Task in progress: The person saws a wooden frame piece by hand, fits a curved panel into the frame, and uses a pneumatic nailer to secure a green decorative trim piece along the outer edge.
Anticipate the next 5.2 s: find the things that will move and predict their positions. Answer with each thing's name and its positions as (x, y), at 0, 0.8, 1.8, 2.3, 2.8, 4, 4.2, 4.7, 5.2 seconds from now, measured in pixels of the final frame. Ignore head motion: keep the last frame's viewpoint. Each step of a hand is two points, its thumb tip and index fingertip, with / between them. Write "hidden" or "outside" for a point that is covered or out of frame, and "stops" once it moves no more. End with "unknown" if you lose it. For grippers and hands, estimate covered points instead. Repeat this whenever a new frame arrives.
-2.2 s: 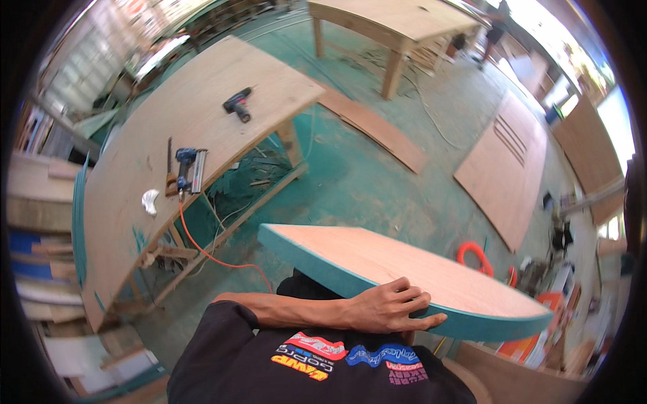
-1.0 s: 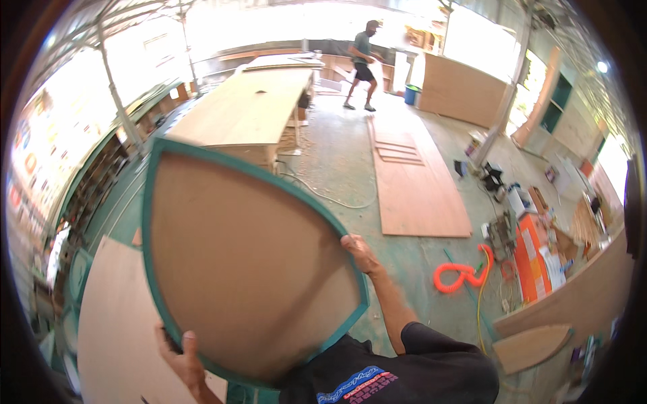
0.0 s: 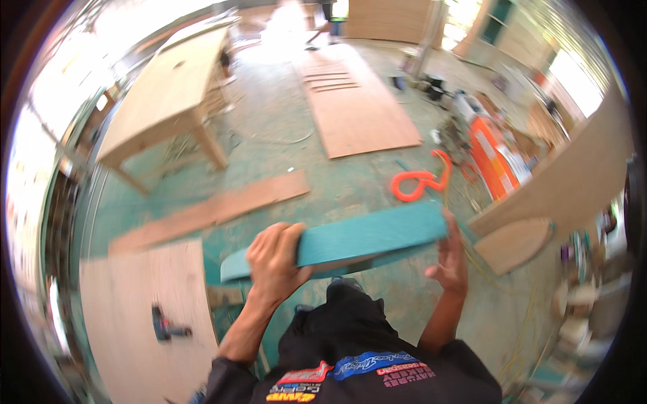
curved plywood panel with green trim: (344, 245) (300, 262) (240, 241) (233, 239) (218, 225) (229, 240) (230, 240) (224, 248) (223, 245)
left hand: (307, 253)/(305, 228) (267, 288)/(251, 277) (248, 244)/(230, 249) (242, 229)/(227, 240) (309, 322)/(310, 332) (369, 316)/(371, 313) (366, 317)/(367, 314) (365, 324)/(366, 323) (354, 332)/(356, 332)
right hand: (425, 264)/(433, 208) (304, 232)/(288, 211) (231, 211)/(235, 221) (208, 217)/(212, 222) (197, 213)/(201, 217) (198, 229)/(208, 229) (201, 233)/(212, 230) (198, 239)/(208, 239) (196, 241)/(206, 239)

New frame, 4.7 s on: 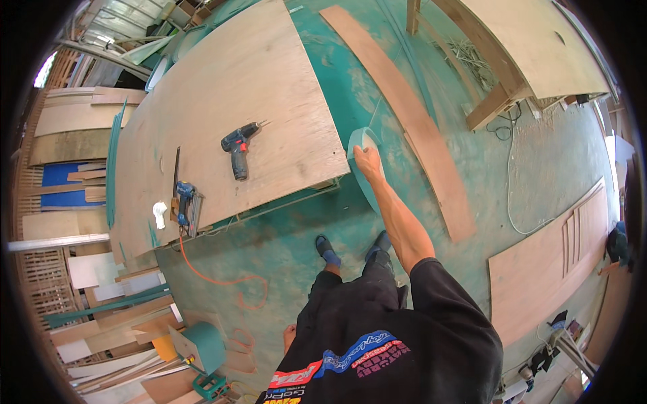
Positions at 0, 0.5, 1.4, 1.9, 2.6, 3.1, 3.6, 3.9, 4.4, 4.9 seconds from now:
curved plywood panel with green trim: (364, 167) (366, 165) (373, 180) stops
left hand: (297, 325)/(298, 325) (291, 314)/(292, 314) (290, 309)/(290, 308) (289, 242)/(285, 245) (327, 296)/(326, 288) (368, 328)/(367, 321) outside/(363, 403) outside outside outside
right hand: (356, 147)/(362, 156) (352, 146)/(360, 155) (397, 270)/(403, 270) (430, 274)/(427, 273) (281, 353)/(278, 352) (270, 371)/(270, 368) (301, 375)/(302, 373) (306, 400)/(308, 397) outside outside

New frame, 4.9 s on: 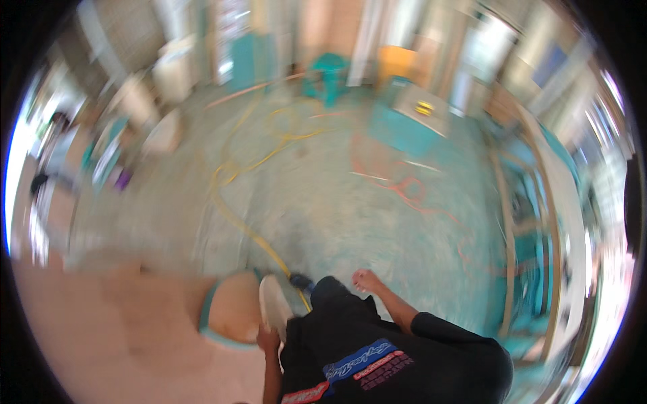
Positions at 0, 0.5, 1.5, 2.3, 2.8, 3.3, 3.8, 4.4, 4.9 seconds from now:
plain boat-shaped plywood panel: (275, 311) (268, 303) (495, 250) (523, 198) (537, 175) (531, 170) (515, 171) (514, 182) (529, 185)
left hand: (275, 326)/(266, 321) (275, 314)/(269, 307) (542, 241)/(539, 230) (559, 127)/(556, 128) (557, 105)/(551, 104) (544, 107)/(538, 109) (542, 110)/(537, 111) (546, 121)/(541, 122) (542, 129)/(537, 128)
right hand: (355, 277)/(354, 280) (391, 365)/(387, 369) (506, 294)/(502, 297) (532, 263)/(524, 261) (547, 227)/(539, 224) (551, 199)/(543, 206) (560, 206)/(563, 213) (512, 228)/(506, 229) (545, 214)/(538, 211)

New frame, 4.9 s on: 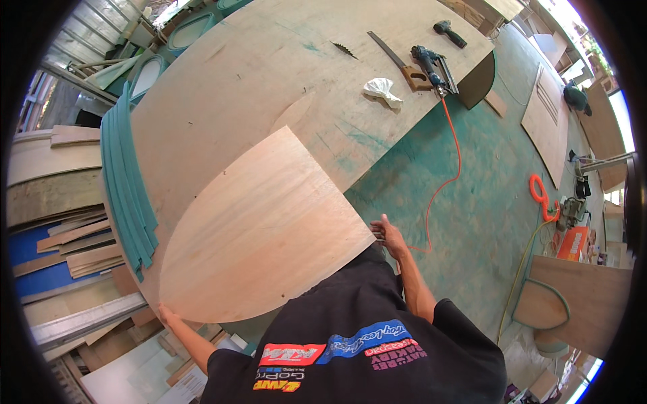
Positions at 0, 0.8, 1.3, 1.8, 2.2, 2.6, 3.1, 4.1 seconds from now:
plain boat-shaped plywood panel: (265, 232) (281, 213) (288, 192) (279, 196) (285, 193) (279, 201) (272, 193) (280, 196)
short green trim offcut: (216, 290) (216, 290) (216, 290) (208, 291) (203, 293) (208, 305) stops
left hand: (159, 298)/(166, 300) (190, 285)/(193, 286) (197, 262)/(198, 266) (209, 275)/(200, 274) (218, 296)/(206, 295) (224, 263)/(215, 272) (222, 255)/(217, 267) (205, 244)/(191, 246)
right hand: (381, 217)/(371, 227) (369, 197)/(380, 199) (384, 169)/(394, 173) (384, 163)/(391, 176) (389, 164)/(399, 176) (389, 181)/(394, 196) (383, 164)/(391, 179) (384, 167)/(394, 181)

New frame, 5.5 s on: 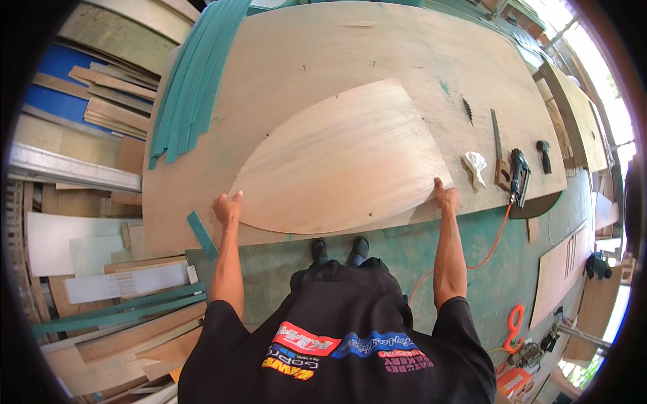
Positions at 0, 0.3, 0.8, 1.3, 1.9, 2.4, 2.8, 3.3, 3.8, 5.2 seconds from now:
plain boat-shaped plywood panel: (342, 162) (338, 163) (335, 162) (341, 187) (337, 203) (341, 209) (357, 155) (359, 176) (368, 226) (329, 216)
left hand: (236, 197)/(223, 201) (238, 195)/(226, 200) (239, 179)/(233, 185) (241, 215)/(233, 223) (246, 237)/(239, 247) (249, 247)/(244, 258) (241, 260)/(247, 256) (221, 252)/(228, 221) (277, 259)/(293, 245) (275, 263)/(283, 265)
right hand: (430, 178)/(440, 195) (434, 179)/(444, 196) (434, 177)/(454, 178) (434, 191)/(453, 187) (429, 210)/(443, 220) (420, 225)/(409, 223) (461, 200)/(444, 187) (497, 242)/(478, 244) (443, 254)/(454, 243) (388, 205)/(399, 192)

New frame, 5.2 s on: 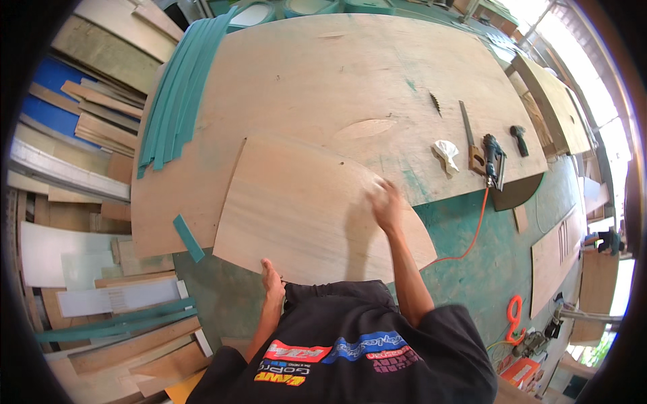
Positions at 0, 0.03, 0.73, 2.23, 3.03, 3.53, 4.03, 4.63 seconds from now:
plain boat-shaped plywood panel: (315, 212) (317, 212) (334, 180) (348, 159) (344, 165) (349, 163) (348, 159) (342, 157)
crumpled white rag: (446, 156) (446, 156) (446, 156) (446, 156) (462, 159) (447, 223) (455, 194) (453, 195)
left hand: (263, 258)/(271, 262) (263, 257)/(271, 262) (281, 216)/(281, 240) (289, 187)/(289, 208) (285, 200)/(288, 214) (311, 212)/(307, 219) (305, 236)/(307, 240) (257, 186)/(238, 192)
right hand: (371, 195)/(382, 182) (389, 208)/(401, 197) (421, 217)/(429, 232) (415, 194)/(417, 201) (469, 170)/(468, 168) (457, 202)/(451, 206) (454, 180)/(452, 180) (452, 179)/(451, 180)

